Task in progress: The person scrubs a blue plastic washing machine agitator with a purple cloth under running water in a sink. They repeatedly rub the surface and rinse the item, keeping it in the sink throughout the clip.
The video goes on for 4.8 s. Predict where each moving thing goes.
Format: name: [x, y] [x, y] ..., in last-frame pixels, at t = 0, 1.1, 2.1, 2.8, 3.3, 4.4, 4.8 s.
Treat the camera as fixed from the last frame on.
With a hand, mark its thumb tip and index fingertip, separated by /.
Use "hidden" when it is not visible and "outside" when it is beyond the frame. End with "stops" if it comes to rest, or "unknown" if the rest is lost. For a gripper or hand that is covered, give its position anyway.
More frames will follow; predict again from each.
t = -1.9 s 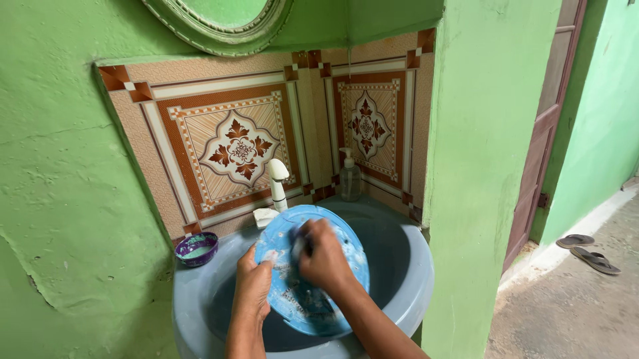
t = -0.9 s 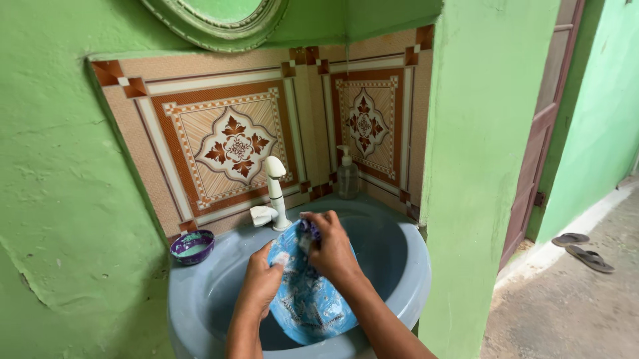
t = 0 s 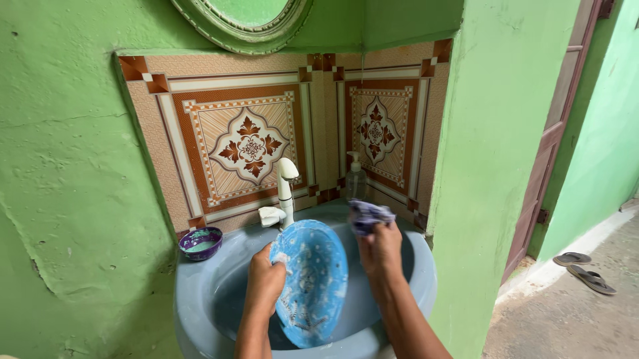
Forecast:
blue perforated plastic disc: [310, 283] [317, 299] [320, 275] [319, 281] [295, 257] [329, 280] [326, 285]
purple cloth: [367, 216] [309, 243] [313, 229] [294, 255] [310, 257] [301, 239] [320, 223]
left hand: [280, 265]/[287, 243] [292, 266]/[295, 244] [287, 257]/[292, 239] [285, 258]/[285, 237] [263, 249]/[265, 236] [298, 262]/[303, 246] [300, 264]/[305, 238]
right hand: [375, 220]/[374, 211] [318, 247]/[303, 231] [330, 237]/[324, 214] [305, 260]/[299, 241] [315, 251]/[311, 238] [312, 250]/[290, 232] [327, 237]/[310, 212]

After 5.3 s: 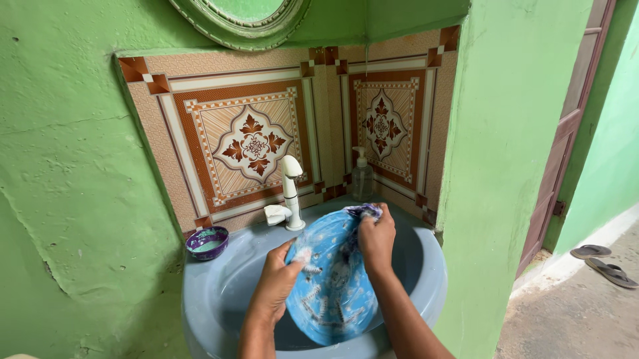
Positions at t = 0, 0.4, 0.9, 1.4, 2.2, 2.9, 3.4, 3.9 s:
blue perforated plastic disc: [332, 276] [342, 277] [330, 293] [317, 288] [333, 278] [323, 273] [336, 272] [339, 274]
purple cloth: [364, 215] [298, 253] [315, 232] [347, 215] [317, 229] [335, 251] [355, 248] [378, 223]
left hand: [308, 262]/[315, 241] [313, 271]/[314, 260] [309, 268]/[309, 257] [295, 261]/[298, 243] [294, 249]/[291, 234] [287, 263]/[290, 257] [303, 259]/[309, 249] [298, 259]/[300, 256]
right hand: [371, 218]/[367, 210] [308, 258]/[293, 239] [324, 230]/[317, 215] [350, 215]/[349, 193] [332, 236]/[324, 214] [341, 260]/[331, 240] [364, 245]/[362, 229] [376, 211]/[382, 205]

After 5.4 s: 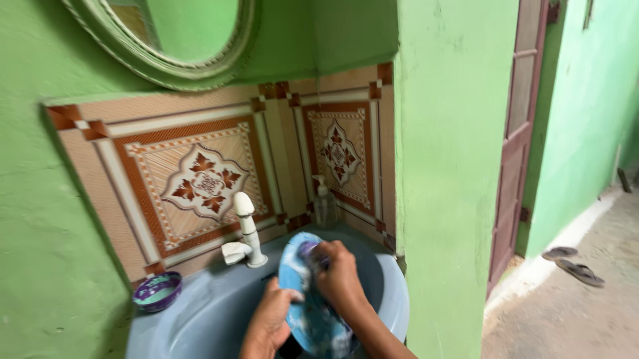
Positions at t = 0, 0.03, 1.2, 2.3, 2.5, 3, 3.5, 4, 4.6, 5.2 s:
purple cloth: [313, 257] [305, 262] [308, 264] [313, 255] [298, 264] [308, 258] [304, 256] [310, 252] [317, 253] [326, 256]
left hand: [298, 298]/[305, 277] [297, 295]/[304, 275] [303, 299]/[312, 270] [305, 300]/[312, 275] [303, 299]/[311, 273] [305, 300]/[315, 276] [305, 302]/[314, 277] [307, 298]/[316, 275] [302, 304]/[312, 273] [312, 278]/[312, 268]
right hand: [316, 262]/[314, 253] [313, 272]/[310, 261] [317, 275]/[310, 268] [328, 263]/[317, 246] [314, 275]/[302, 262] [323, 270]/[308, 257] [324, 274]/[308, 253] [331, 275]/[311, 252] [334, 268]/[313, 248] [332, 268]/[330, 253]

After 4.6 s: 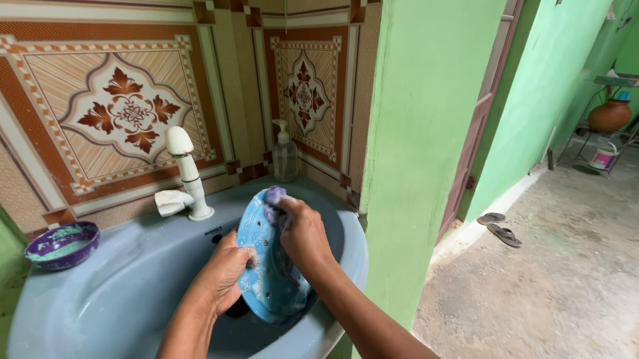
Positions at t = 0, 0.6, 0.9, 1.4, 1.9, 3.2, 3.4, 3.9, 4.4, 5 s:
blue perforated plastic disc: [272, 256] [278, 256] [270, 258] [275, 245] [273, 249] [274, 263] [275, 257] [271, 251] [267, 248] [257, 268]
purple cloth: [276, 202] [286, 206] [260, 216] [262, 202] [275, 192] [285, 201] [255, 207] [299, 198] [304, 221] [249, 226]
left hand: [255, 258]/[269, 224] [268, 231]/[268, 219] [246, 219]/[256, 224] [256, 252]/[266, 222] [260, 250]/[266, 224] [263, 260]/[270, 224] [261, 257]/[268, 222] [264, 253]/[273, 228] [264, 243]/[265, 204] [231, 231]/[240, 224]
right hand: [295, 219]/[271, 196] [292, 220]/[290, 204] [274, 232]/[257, 215] [284, 222]/[262, 196] [285, 221]/[268, 190] [298, 240]/[282, 200] [283, 235]/[260, 212] [308, 226]/[301, 202] [299, 229]/[313, 213] [273, 254]/[253, 224]

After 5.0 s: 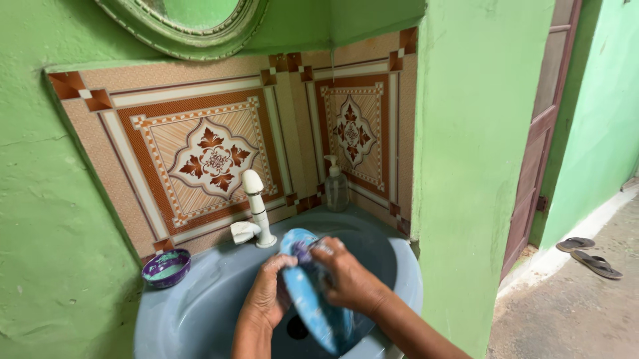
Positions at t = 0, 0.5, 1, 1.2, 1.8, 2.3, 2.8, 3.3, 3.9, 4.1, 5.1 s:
blue perforated plastic disc: [315, 292] [319, 292] [319, 290] [315, 291] [317, 283] [310, 280] [317, 302] [313, 292] [309, 278] [308, 277] [320, 283]
purple cloth: [307, 254] [309, 240] [307, 235] [322, 233] [325, 229] [349, 248] [317, 256] [337, 262] [329, 257] [331, 257] [360, 242]
left hand: [291, 258]/[298, 252] [306, 270]/[304, 243] [305, 273]/[304, 246] [305, 273]/[303, 242] [307, 270]/[307, 238] [304, 268]/[306, 235] [280, 248]/[297, 255] [296, 276]/[303, 258] [289, 258]/[298, 246] [291, 257]/[298, 246] [292, 261]/[300, 261]
right hand: [328, 279]/[309, 252] [333, 250]/[313, 230] [327, 248]/[309, 226] [337, 255]/[320, 226] [344, 253]/[331, 225] [347, 255]/[354, 239] [328, 270]/[323, 255] [348, 266]/[346, 253] [334, 272]/[333, 249] [338, 268]/[335, 245] [356, 241]/[360, 236]

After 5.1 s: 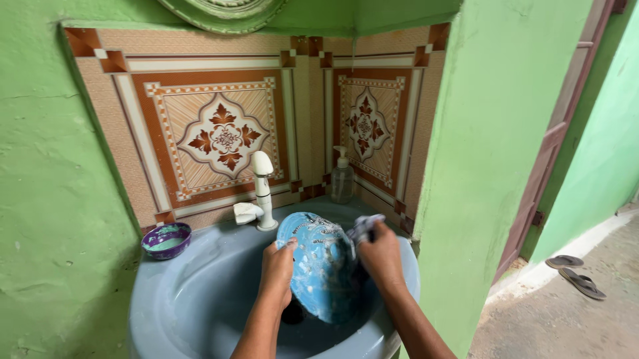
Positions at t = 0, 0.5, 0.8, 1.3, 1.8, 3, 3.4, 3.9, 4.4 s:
purple cloth: [363, 230] [341, 251] [341, 247] [345, 250] [340, 245] [333, 256] stops
left hand: [294, 241]/[302, 242] [293, 243]/[303, 248] [301, 249]/[305, 250] [302, 252]/[302, 247] [299, 253]/[297, 244] [301, 252]/[300, 249] [300, 252]/[299, 248] [300, 253]/[299, 254] [300, 255]/[298, 259]
right hand: [360, 229]/[365, 225] [351, 264]/[344, 244] [353, 254]/[343, 235] [348, 251]/[343, 235] [345, 254]/[340, 238] [345, 257]/[335, 239] [346, 257]/[334, 239] [350, 254]/[336, 233] [343, 257]/[333, 241]

